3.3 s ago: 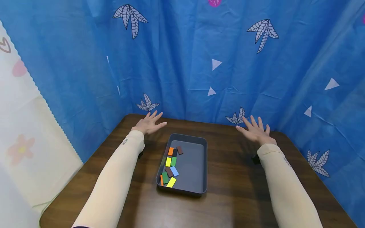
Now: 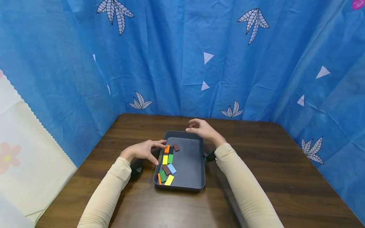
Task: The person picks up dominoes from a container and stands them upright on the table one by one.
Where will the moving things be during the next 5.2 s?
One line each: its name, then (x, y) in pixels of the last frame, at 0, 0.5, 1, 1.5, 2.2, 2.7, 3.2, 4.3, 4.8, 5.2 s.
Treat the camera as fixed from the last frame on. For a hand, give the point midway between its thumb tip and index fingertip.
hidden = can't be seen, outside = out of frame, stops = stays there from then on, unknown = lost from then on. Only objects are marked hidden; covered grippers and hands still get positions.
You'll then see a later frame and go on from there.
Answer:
brown domino: (176, 147) (176, 147) (176, 147) (176, 147) (176, 146) (176, 145) (175, 145) (177, 144) (178, 142) (185, 135)
right hand: (187, 126) (182, 132) (178, 137) (176, 141) (175, 145) (173, 146) (173, 147) (176, 147) (178, 144) (184, 137)

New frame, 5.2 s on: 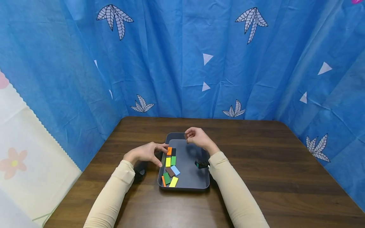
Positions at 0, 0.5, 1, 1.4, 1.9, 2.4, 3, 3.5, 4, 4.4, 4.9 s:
brown domino: (186, 136) (197, 133) (207, 133) (212, 135) (215, 138) (215, 141) (215, 144) (214, 145) stops
right hand: (185, 138) (196, 134) (208, 134) (212, 136) (215, 139) (215, 142) (215, 144) (214, 146) (214, 146) (214, 147) (219, 141)

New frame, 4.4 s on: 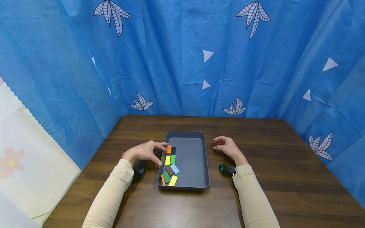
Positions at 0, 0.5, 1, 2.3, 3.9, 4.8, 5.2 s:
right hand: (214, 145) (220, 140) (210, 130) (172, 143) (172, 153) stops

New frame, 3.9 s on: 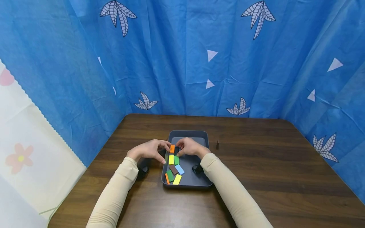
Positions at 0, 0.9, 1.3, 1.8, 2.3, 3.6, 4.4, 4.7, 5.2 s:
black domino: (177, 151) (177, 150) (178, 149) (178, 147) (180, 142) (190, 135) (202, 131) (206, 131) (216, 128)
right hand: (175, 152) (176, 152) (177, 151) (178, 148) (180, 143) (188, 136) (201, 127) (206, 127) (216, 125)

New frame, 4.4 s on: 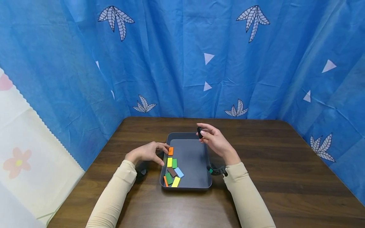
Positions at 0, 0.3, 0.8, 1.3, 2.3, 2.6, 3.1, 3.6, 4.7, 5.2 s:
black domino: (200, 132) (204, 133) (213, 129) (219, 130) (224, 139) (223, 142) (221, 143) (220, 145) stops
right hand: (199, 129) (203, 129) (214, 127) (219, 129) (224, 139) (223, 142) (222, 144) (221, 146) stops

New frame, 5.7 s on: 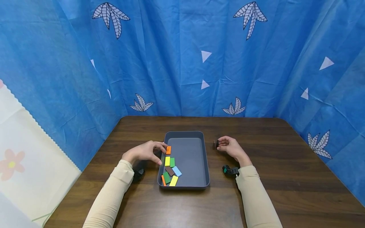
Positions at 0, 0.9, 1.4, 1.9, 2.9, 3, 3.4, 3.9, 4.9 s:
right hand: (218, 146) (223, 137) (220, 133) (209, 134) (184, 145) (182, 146) (176, 157) (174, 167) (175, 174)

